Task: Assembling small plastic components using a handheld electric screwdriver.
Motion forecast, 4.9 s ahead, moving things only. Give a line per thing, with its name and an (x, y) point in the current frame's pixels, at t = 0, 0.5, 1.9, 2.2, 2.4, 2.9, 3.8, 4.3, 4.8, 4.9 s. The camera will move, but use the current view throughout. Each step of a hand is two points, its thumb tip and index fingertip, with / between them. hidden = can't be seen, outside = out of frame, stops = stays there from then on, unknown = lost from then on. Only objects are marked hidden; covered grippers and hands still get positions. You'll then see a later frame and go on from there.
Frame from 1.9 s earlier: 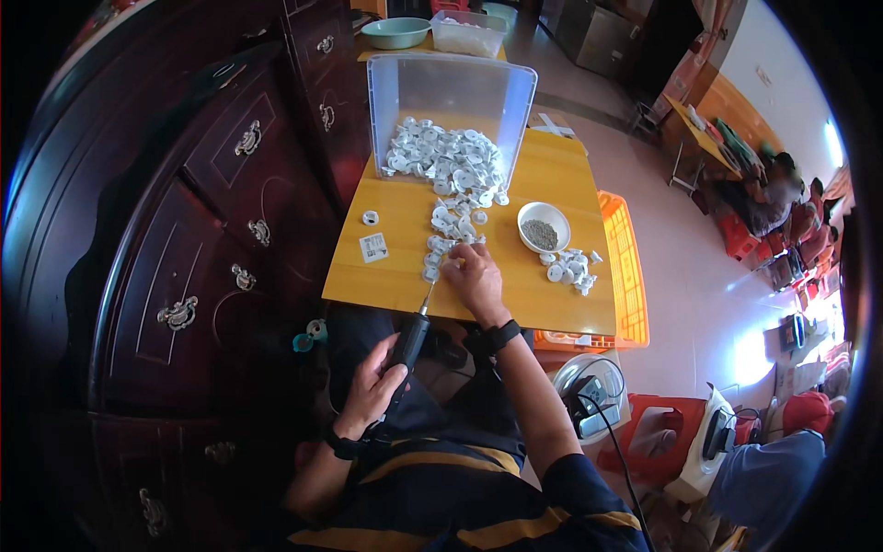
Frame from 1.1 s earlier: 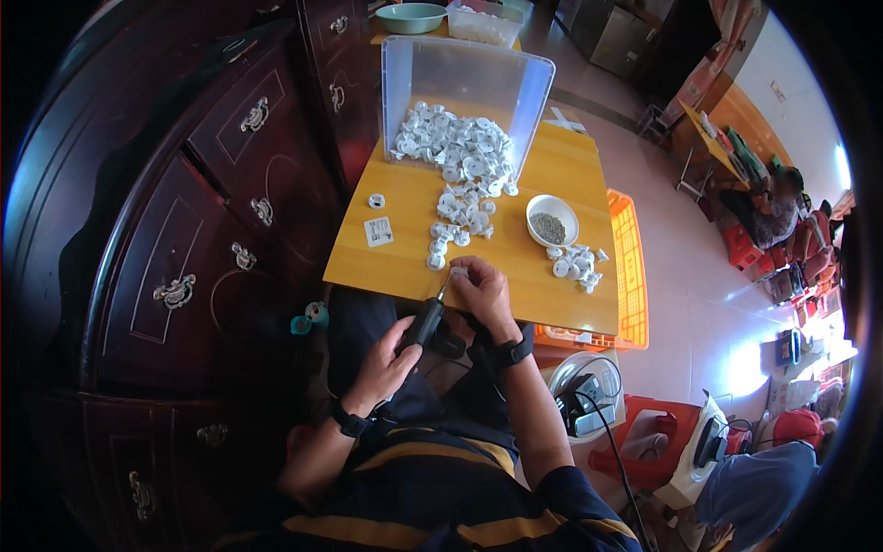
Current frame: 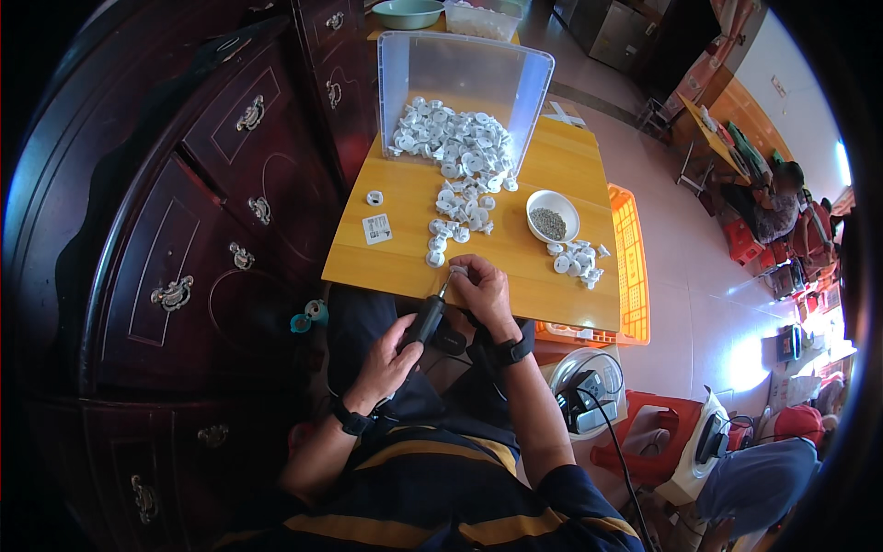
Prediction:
black electric screwdriver: (419, 334) (418, 336) (419, 330) (418, 328) (420, 329) (427, 345) (400, 346) stops
small white plastic component: (457, 272) (457, 274) (457, 272) (458, 271) (458, 271) (474, 269) hidden hidden hidden hidden
left hand: (419, 346)/(421, 319) (417, 345)/(420, 319) (417, 342)/(416, 316) (418, 341)/(413, 314) (419, 341)/(415, 313) (422, 345)/(433, 324) (395, 356)/(402, 331) stops

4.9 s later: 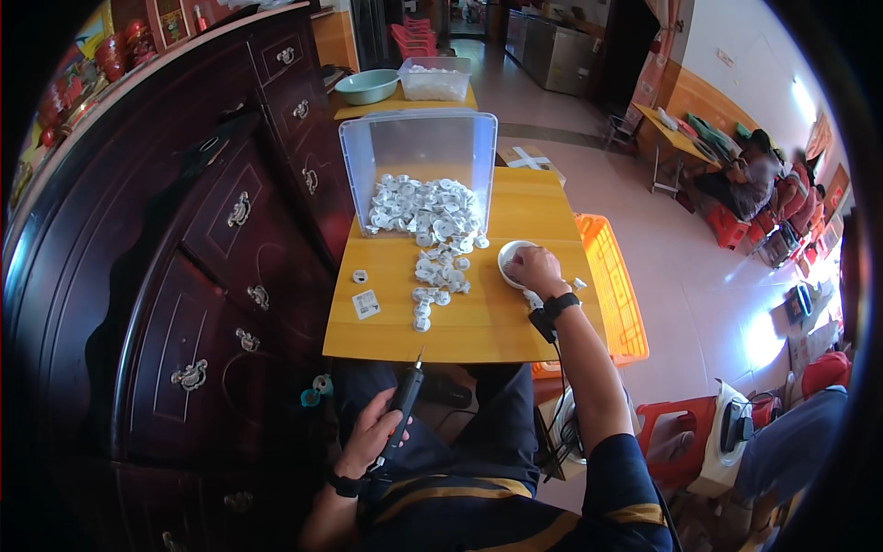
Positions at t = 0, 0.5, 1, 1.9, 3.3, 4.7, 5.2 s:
small white plastic component: (422, 324) (422, 324) (422, 324) (422, 324) (438, 313) (438, 331) (436, 334)
right hand: (509, 269)/(516, 266) (453, 307)/(454, 306) (438, 324)/(440, 326) (433, 331)/(434, 331) (442, 316)/(439, 307) (434, 332)/(431, 325) (433, 337)/(430, 328)

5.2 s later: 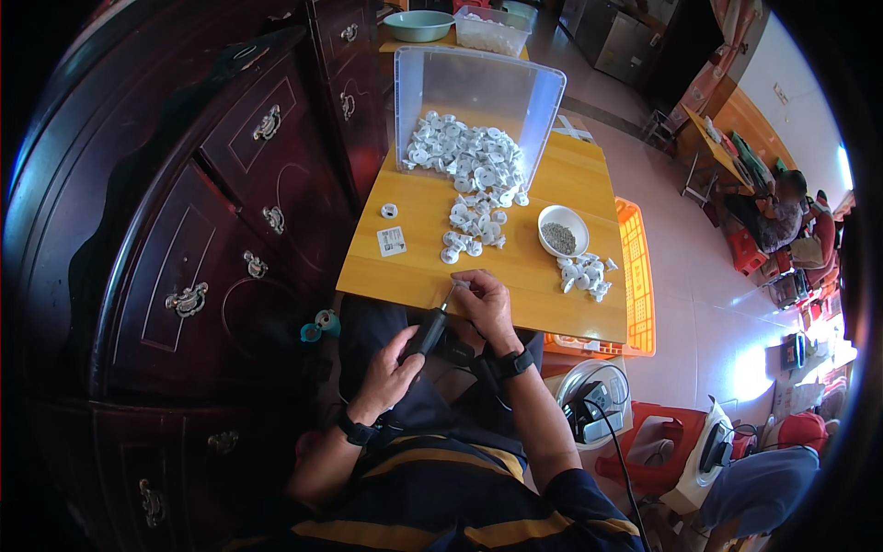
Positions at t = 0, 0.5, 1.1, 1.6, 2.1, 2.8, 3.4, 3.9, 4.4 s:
black electric screwdriver: (421, 346) (419, 347) (419, 344) (419, 343) (420, 342) (401, 351) (411, 355) (409, 359) (411, 363)
bunch of white plastic components: (585, 276) (585, 276) (585, 276) (585, 276) (585, 276) (585, 276) (581, 270) (585, 266) (593, 260)
left hand: (422, 355)/(421, 330) (420, 356)/(421, 330) (419, 354)/(419, 328) (419, 353)/(417, 328) (419, 353)/(420, 328) (401, 354)/(409, 332) (410, 358)/(417, 336) stops
right hand: (457, 288)/(456, 278) (456, 291)/(455, 280) (456, 292)/(455, 279) (456, 292)/(456, 279) (455, 291)/(455, 279) (520, 280)/(524, 276) (547, 269)/(588, 249) (553, 267)/(585, 243) (565, 262)/(573, 246)

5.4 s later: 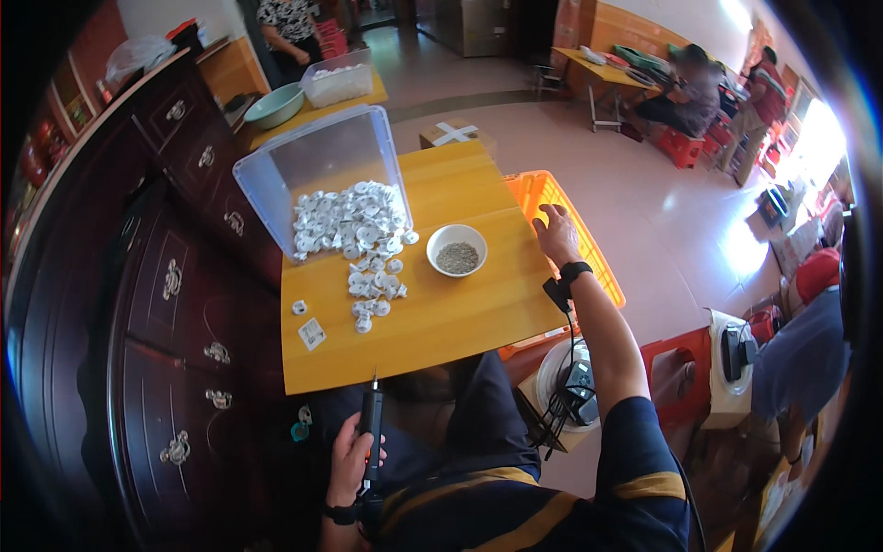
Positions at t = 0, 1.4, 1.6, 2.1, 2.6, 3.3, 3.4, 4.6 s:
black electric screwdriver: (370, 432) (325, 323) (322, 321) (331, 321) (337, 318) (337, 318) (337, 318) (324, 435)
left hand: (368, 436)/(368, 415) (335, 340)/(316, 317) (331, 340)/(312, 317) (331, 335)/(315, 323) (333, 340)/(319, 327) (335, 342)/(320, 328) (337, 340)/(323, 326) (338, 450)/(339, 435)
right hand: (536, 221)/(542, 208) outside outside (721, 458)/(701, 469) (738, 423)/(727, 419) (742, 430)/(748, 414) (743, 428)/(750, 411) (472, 243)/(473, 238)

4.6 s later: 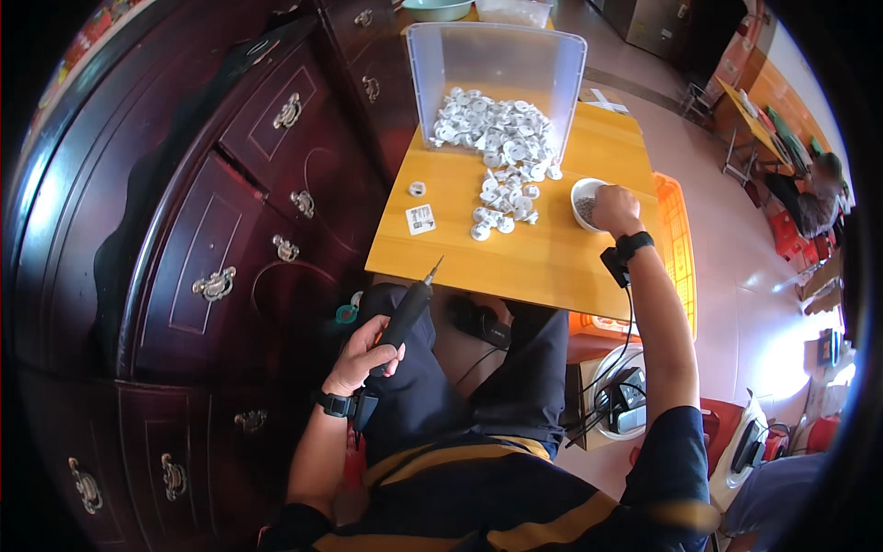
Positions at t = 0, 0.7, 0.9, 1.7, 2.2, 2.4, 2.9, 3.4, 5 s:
black electric screwdriver: (399, 326) (425, 336) (434, 339) (437, 338) (422, 342) (418, 338) (415, 345) (413, 336) (422, 331)
small white plastic component: hidden hidden hidden hidden hidden hidden (535, 212) (532, 240) (481, 264)
left hand: (394, 347)/(400, 332) (424, 341)/(433, 327) (437, 342)/(445, 330) (444, 339)/(448, 323) (436, 348)/(439, 331) (432, 343)/(438, 331) (423, 333)/(439, 321) (421, 334)/(432, 316) (433, 334)/(441, 325)
right hand: (600, 207)/(602, 203) (535, 216)/(532, 214) (493, 249)/(489, 251) (487, 264)/(487, 260) (469, 266)/(469, 257) (467, 264)/(467, 249) (534, 212)/(545, 207) (528, 238)/(529, 230) (476, 267)/(475, 259)

